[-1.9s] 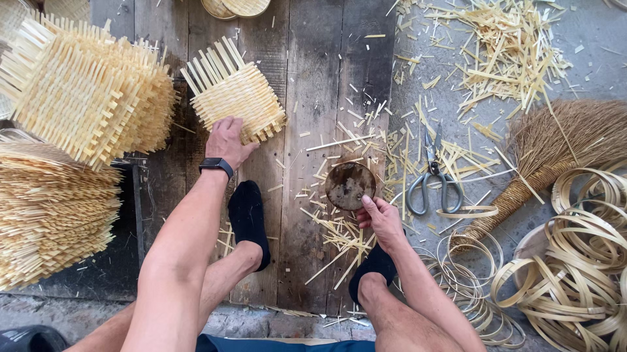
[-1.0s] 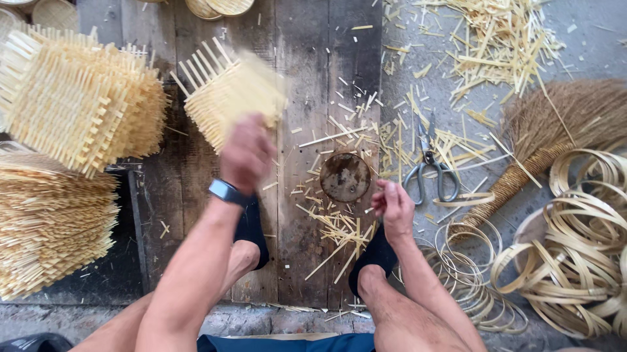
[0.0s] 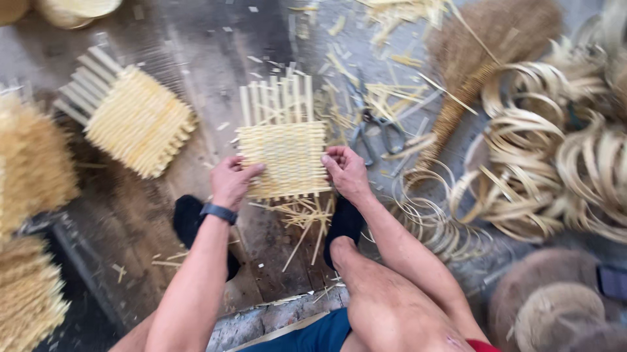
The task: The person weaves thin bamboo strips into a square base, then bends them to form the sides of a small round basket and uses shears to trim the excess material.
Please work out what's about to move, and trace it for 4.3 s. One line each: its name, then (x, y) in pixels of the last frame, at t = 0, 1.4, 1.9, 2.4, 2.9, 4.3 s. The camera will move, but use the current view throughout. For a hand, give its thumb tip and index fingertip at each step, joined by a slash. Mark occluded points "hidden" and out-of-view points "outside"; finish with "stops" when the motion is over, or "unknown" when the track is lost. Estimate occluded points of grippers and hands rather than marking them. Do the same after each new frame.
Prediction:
bamboo rim hoop: hidden (331, 222) (314, 193) (311, 197) (287, 178) (292, 170)
left hand: (262, 166)/(250, 156) (311, 150)/(320, 185) (272, 152)/(292, 169) (293, 162)/(285, 173) (250, 158)/(250, 161) (267, 170)/(261, 166)
right hand: (326, 159)/(328, 155) (328, 190)/(321, 181) (333, 161)/(327, 157) (328, 160)/(332, 183) (322, 168)/(321, 164) (317, 160)/(322, 156)

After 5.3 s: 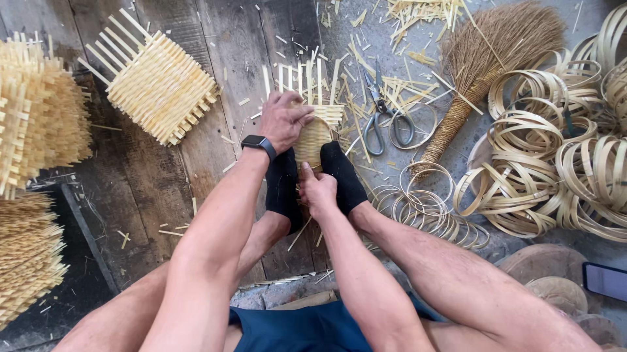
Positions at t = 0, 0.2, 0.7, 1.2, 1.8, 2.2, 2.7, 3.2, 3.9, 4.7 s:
woven bamboo mat shaped into a small basket: (310, 139) (313, 138) (305, 136) (309, 144) (299, 154) (293, 136) (294, 133) (296, 132) (301, 124) (305, 127)
round dark wooden mold: hidden hidden hidden hidden (299, 152) (292, 137) (294, 134) (296, 133) (300, 125) (304, 129)
metal shears: (381, 107) (381, 107) (381, 107) (381, 107) (381, 107) (381, 107) (381, 107) (377, 108) (348, 138) (347, 127)
thin bamboo ring: (413, 126) (413, 126) (413, 126) (413, 126) (413, 126) (394, 139) (419, 116) (461, 79) stops
left hand: (309, 117)/(312, 109) (309, 113)/(308, 110) (305, 111)/(301, 113) (310, 121)/(305, 113) (280, 171)/(284, 163) (300, 147)/(294, 122) (301, 146)/(304, 123) (307, 143)/(302, 123) (313, 140)/(299, 120) (306, 148)/(307, 122)
right hand: (301, 163)/(300, 179) (304, 161)/(302, 171) (322, 119)/(326, 128) (342, 103)/(348, 118) (401, 159)/(412, 147) (394, 162)/(399, 147) (388, 163)/(388, 160) (374, 148)/(391, 131) (348, 156)/(368, 147) (355, 141)/(371, 131)

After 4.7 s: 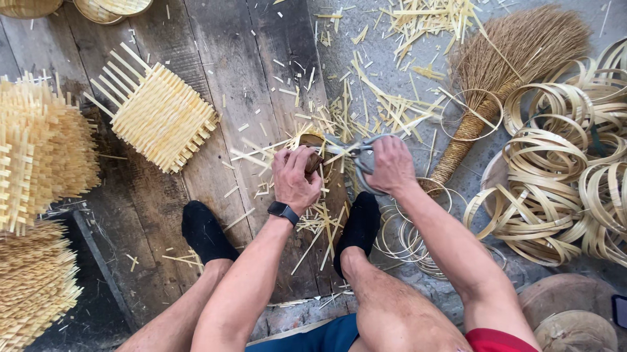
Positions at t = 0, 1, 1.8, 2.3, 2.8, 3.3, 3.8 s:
metal shears: (355, 151) (355, 153) (359, 151) (359, 154) (356, 153) (351, 151) (397, 113)
left hand: (312, 173)/(312, 148) (323, 175)/(324, 154) (315, 177)/(314, 155) (312, 177)/(306, 153) (318, 176)/(318, 156) (309, 177)/(322, 165) (320, 172)/(305, 155)
right hand: (366, 161)/(382, 150) (363, 163)/(382, 148) (376, 159)/(388, 152) (375, 160)/(388, 152) (370, 159)/(385, 151) (364, 165)/(381, 149) (391, 140)/(415, 136)

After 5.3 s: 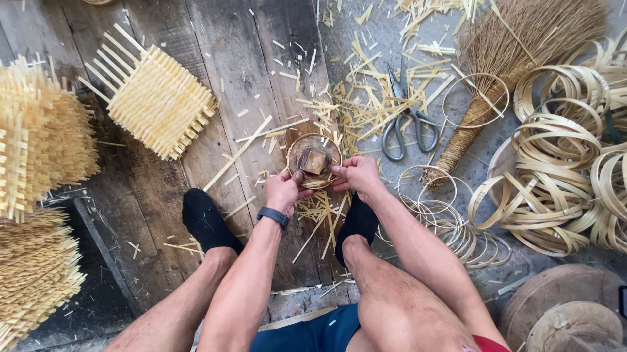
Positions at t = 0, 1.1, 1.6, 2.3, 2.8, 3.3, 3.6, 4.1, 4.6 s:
woven bamboo mat shaped into a small basket: (315, 161) (311, 167) (286, 182) outside stops
square woven bamboo mat with long strip ends: (162, 102) (162, 102) (162, 102) (162, 102) (161, 101) (156, 100) (192, 89) (300, 151) (301, 146)
round dark wooden mold: (315, 160) (320, 172) (326, 175) (299, 174) (297, 163) (299, 167) (295, 177) (298, 195) hidden
left hand: (300, 171)/(305, 173) (311, 176)/(302, 162) (273, 155)/(276, 160) (290, 161)/(287, 153) (190, 142)/(165, 117) (157, 122)/(161, 126) (216, 147)/(216, 149) (290, 190)/(246, 163) (260, 174)/(258, 162)
right hand: (333, 168)/(337, 169) (319, 183)/(331, 170) (340, 181)/(339, 173) (325, 169)/(318, 174) (322, 171)/(320, 180) (325, 174)/(323, 182) (340, 156)/(333, 152) (325, 157)/(324, 151) (328, 155)/(324, 147)

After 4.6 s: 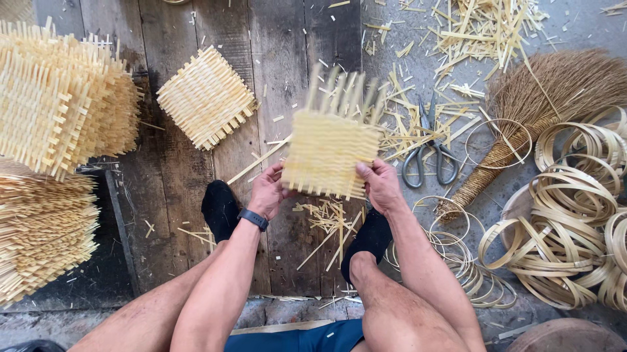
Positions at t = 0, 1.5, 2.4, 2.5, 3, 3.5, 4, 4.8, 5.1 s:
square woven bamboo mat with long strip ends: (331, 154) (322, 161) (327, 170) stops
bamboo rim hoop: hidden hidden (507, 144) (510, 128) (381, 243) (356, 242) (359, 211) (327, 173) (325, 165)
left hand: (288, 173)/(286, 162) (297, 166)/(290, 155) (373, 164)/(374, 155) (411, 173)/(416, 160) (362, 175)/(380, 197) (328, 157)/(334, 198) (337, 162)/(336, 179) (293, 140)/(300, 148) (300, 156)/(298, 149)
right hand: (358, 165)/(355, 157) (347, 165)/(353, 159) (497, 156)/(506, 152) (479, 167)/(489, 161) (376, 214)/(373, 201) (341, 205)/(339, 192) (384, 170)/(381, 195) (362, 164)/(355, 158) (353, 159)/(356, 154)

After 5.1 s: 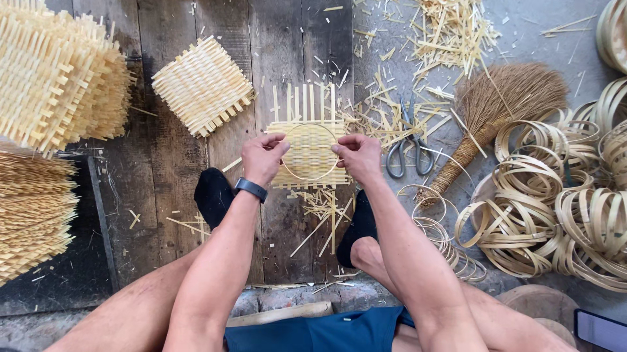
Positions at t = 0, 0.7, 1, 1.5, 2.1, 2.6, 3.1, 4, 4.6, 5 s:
square woven bamboo mat with long strip ends: (308, 153) (308, 151) (310, 151) (310, 150) (311, 148) (319, 145) (325, 142) (319, 143) (309, 152) (308, 136)
bamboo rim hoop: (310, 152) (308, 154) (311, 155) (313, 155) (312, 153) (316, 150) (321, 147) (318, 146) hidden hidden
left hand: (285, 143)/(283, 136) (285, 152)/(281, 144) (287, 150)/(283, 145) (290, 149)/(285, 144) (287, 145)/(286, 141) (305, 131)/(307, 126) (323, 122)/(321, 121) (324, 132)/(321, 120) (299, 159)/(296, 149) (311, 146)/(312, 126)
right hand: (336, 146)/(339, 141) (334, 150)/(337, 146) (335, 153)/(339, 148) (334, 154)/(340, 148) (336, 149)/(340, 148) (318, 161)/(318, 179) (312, 167)/(310, 181) (382, 113)/(381, 126) (397, 175)/(415, 162) (401, 145)/(398, 137)

